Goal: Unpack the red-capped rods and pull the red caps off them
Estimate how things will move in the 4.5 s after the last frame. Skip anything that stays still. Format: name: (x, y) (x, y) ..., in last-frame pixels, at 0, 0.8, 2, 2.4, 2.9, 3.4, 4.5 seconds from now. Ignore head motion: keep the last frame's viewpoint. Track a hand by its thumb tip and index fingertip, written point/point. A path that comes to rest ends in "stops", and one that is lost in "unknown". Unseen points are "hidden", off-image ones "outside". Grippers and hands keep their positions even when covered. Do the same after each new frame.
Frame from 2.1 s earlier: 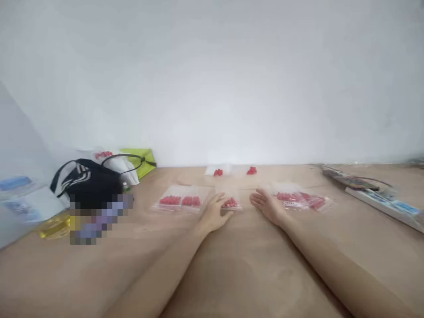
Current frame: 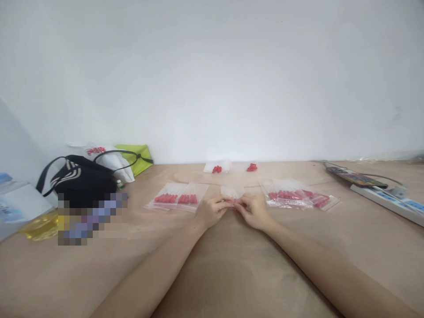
clear zip bag: (230, 196) (232, 195) (235, 203) (233, 203) stops
left hand: (229, 206)/(234, 208) (229, 206)/(232, 209) (240, 224)/(239, 199) (228, 208)/(227, 196) (228, 207)/(227, 198) stops
right hand: (236, 205)/(236, 210) (233, 206)/(230, 209) (247, 200)/(241, 203) (239, 205)/(239, 203) (240, 209)/(240, 205) (236, 211)/(238, 203) (237, 207)/(240, 205)

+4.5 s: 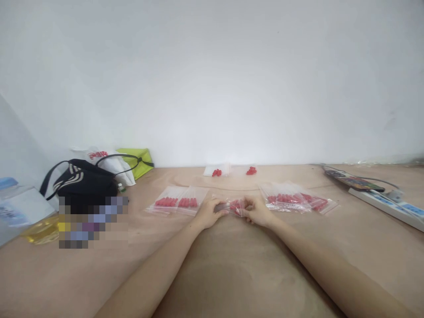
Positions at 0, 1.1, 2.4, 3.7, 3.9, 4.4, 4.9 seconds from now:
clear zip bag: (232, 207) (232, 208) (227, 201) (232, 202) (231, 202) (232, 213) (228, 229)
bunch of red-capped rods: hidden (242, 209) (259, 198) (251, 201) stops
bunch of red-capped rods: hidden hidden (228, 201) (232, 203) (232, 203) (234, 214) (235, 231)
left hand: (228, 213)/(228, 204) (227, 211)/(226, 205) (224, 203)/(222, 205) (223, 210)/(228, 204) (224, 211)/(228, 204) (224, 222)/(228, 215) (215, 238)/(223, 222)
right hand: (237, 211)/(240, 208) (240, 218)/(245, 212) (257, 199)/(254, 199) (257, 210)/(250, 203) (258, 208)/(251, 200) (243, 214)/(240, 213) (239, 236)/(240, 231)

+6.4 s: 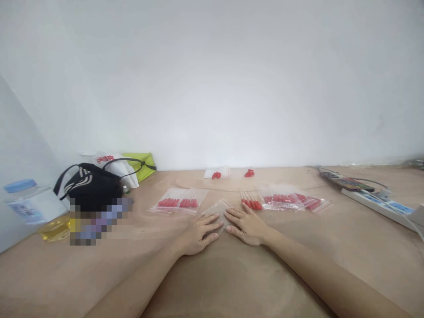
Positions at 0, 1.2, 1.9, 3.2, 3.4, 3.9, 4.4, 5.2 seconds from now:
clear zip bag: (218, 213) (193, 195) (197, 197) stops
clear zip bag: (191, 201) (191, 201) (192, 204) (224, 215) stops
left hand: (217, 236)/(225, 224) (187, 193)/(188, 187) (194, 209)/(195, 212) (231, 228)/(231, 234) (235, 231)/(237, 233) (232, 226)/(235, 233) (233, 226)/(235, 233) (229, 220)/(230, 227)
right hand: (227, 229)/(222, 213) (243, 228)/(240, 226) (244, 228)/(241, 229) (243, 228)/(240, 232) (242, 229)/(238, 232) (241, 229)/(235, 231) (239, 228)/(235, 231) (239, 236)/(237, 240)

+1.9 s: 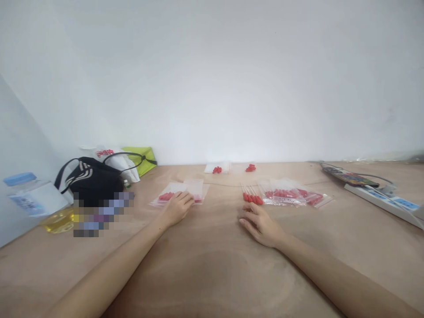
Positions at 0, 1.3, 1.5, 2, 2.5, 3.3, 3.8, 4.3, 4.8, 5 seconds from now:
clear zip bag: (192, 199) (224, 210) (224, 211) (224, 209) (225, 209) (226, 211) (233, 219) (235, 219) stops
left hand: (194, 204)/(195, 206) (231, 222)/(231, 229) (235, 226)/(237, 227) (232, 220)/(235, 227) (233, 220)/(234, 227) (229, 215)/(230, 222) (226, 222)/(230, 211) (228, 227)/(232, 214) (228, 225)/(230, 219) (224, 227)/(227, 222)
right hand: (244, 222)/(241, 224) (244, 222)/(240, 226) (242, 224)/(238, 226) (241, 223)/(235, 225) (239, 223)/(235, 225) (239, 231)/(237, 234) (246, 219)/(242, 219) (245, 224)/(237, 210) (248, 221)/(244, 219) (252, 222)/(248, 221)

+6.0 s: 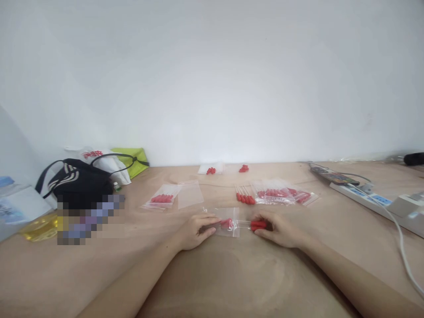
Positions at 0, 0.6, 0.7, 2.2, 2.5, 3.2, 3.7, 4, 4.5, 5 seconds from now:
clear zip bag: (223, 222) (221, 222) (221, 221) (223, 222) (224, 224) (226, 225) (224, 224) (221, 225) (191, 192) (191, 195)
bunch of red-capped rods: (255, 225) (270, 188) (258, 188) (231, 196) stops
bunch of red-capped rods: (224, 223) (226, 221) (226, 220) (228, 222) (230, 226) (258, 207) (264, 181) (249, 192) hidden hidden
left hand: (214, 231)/(223, 222) (212, 230)/(219, 220) (212, 230)/(219, 220) (215, 233)/(221, 222) (217, 234)/(223, 222) (215, 236)/(221, 222) (218, 217)/(223, 211) (220, 220)/(219, 214) (186, 190)/(183, 183) (169, 194)/(161, 189)
right hand: (258, 233)/(252, 226) (267, 189)/(267, 186) (255, 190)/(255, 187) (238, 226)/(235, 220) (233, 232)/(238, 227) (260, 204)/(260, 205) (265, 181)/(264, 181) (244, 191)/(240, 191) (240, 198)/(239, 198) (240, 200)/(239, 198)

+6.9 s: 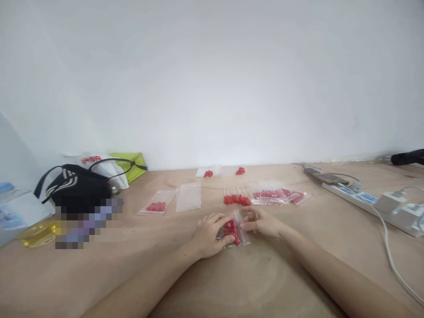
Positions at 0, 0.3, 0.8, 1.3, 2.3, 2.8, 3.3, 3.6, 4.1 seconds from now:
clear zip bag of red-capped rods: (231, 230) (231, 228) (230, 232) (221, 233) (220, 233) (224, 227) stops
left hand: (235, 241)/(235, 221) (230, 224)/(235, 216) (239, 222)/(242, 225) (230, 216)/(234, 222) (233, 220)/(230, 227) (216, 230)/(220, 216) (216, 226)/(221, 218) (217, 225)/(221, 220) (216, 227)/(219, 222)
right hand: (241, 228)/(239, 212) (241, 231)/(238, 214) (234, 229)/(239, 215) (238, 228)/(234, 227) (240, 228)/(242, 235) (245, 228)/(236, 230) (234, 234)/(232, 213) (232, 230)/(231, 219) (232, 230)/(230, 222)

